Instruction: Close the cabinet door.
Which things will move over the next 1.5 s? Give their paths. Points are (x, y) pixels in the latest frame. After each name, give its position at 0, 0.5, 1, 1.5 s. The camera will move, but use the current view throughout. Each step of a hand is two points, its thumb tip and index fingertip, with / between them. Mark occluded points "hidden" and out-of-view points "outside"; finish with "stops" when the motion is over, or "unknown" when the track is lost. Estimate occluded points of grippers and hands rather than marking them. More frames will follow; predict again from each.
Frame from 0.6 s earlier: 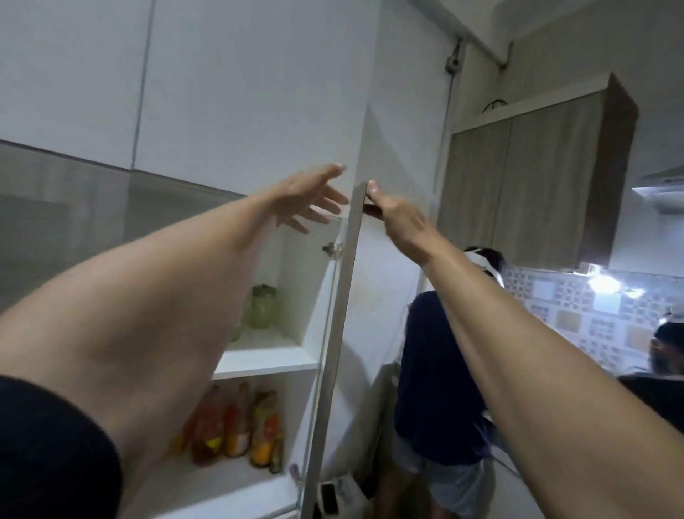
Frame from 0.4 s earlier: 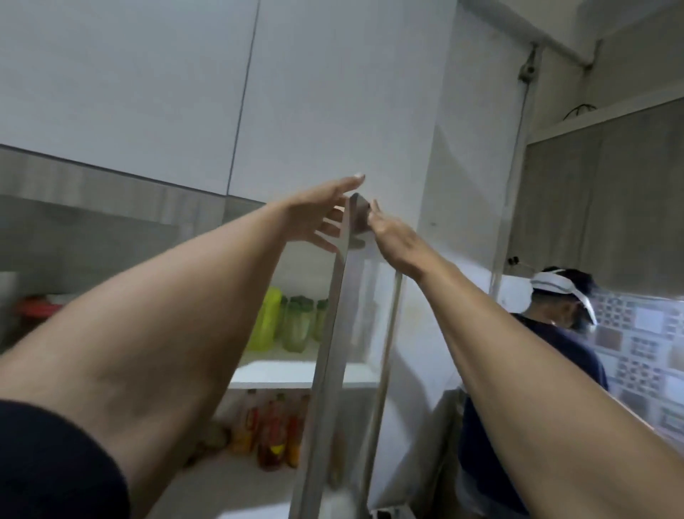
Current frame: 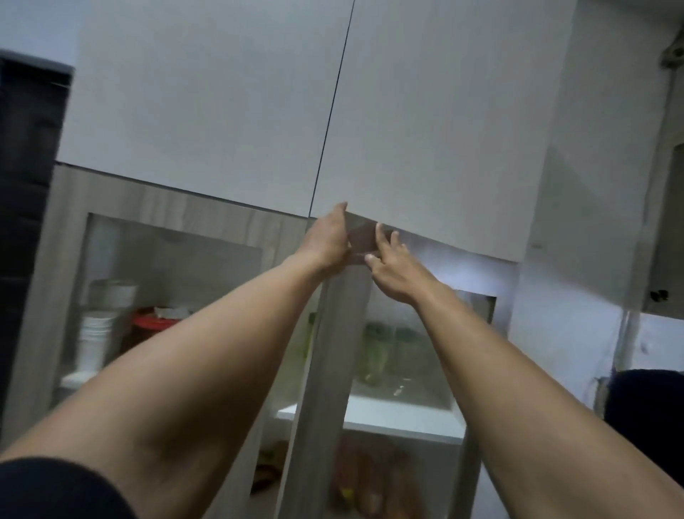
wood-framed glass cabinet door: (393, 391) (399, 357) (396, 349) (391, 354)
left hand: (345, 236)/(343, 205) (341, 256)/(331, 226) (342, 255)/(330, 228) (336, 270)/(328, 242)
right hand: (368, 253)/(380, 224) (374, 264)/(383, 237) (373, 262)/(385, 238) (377, 278)/(386, 253)

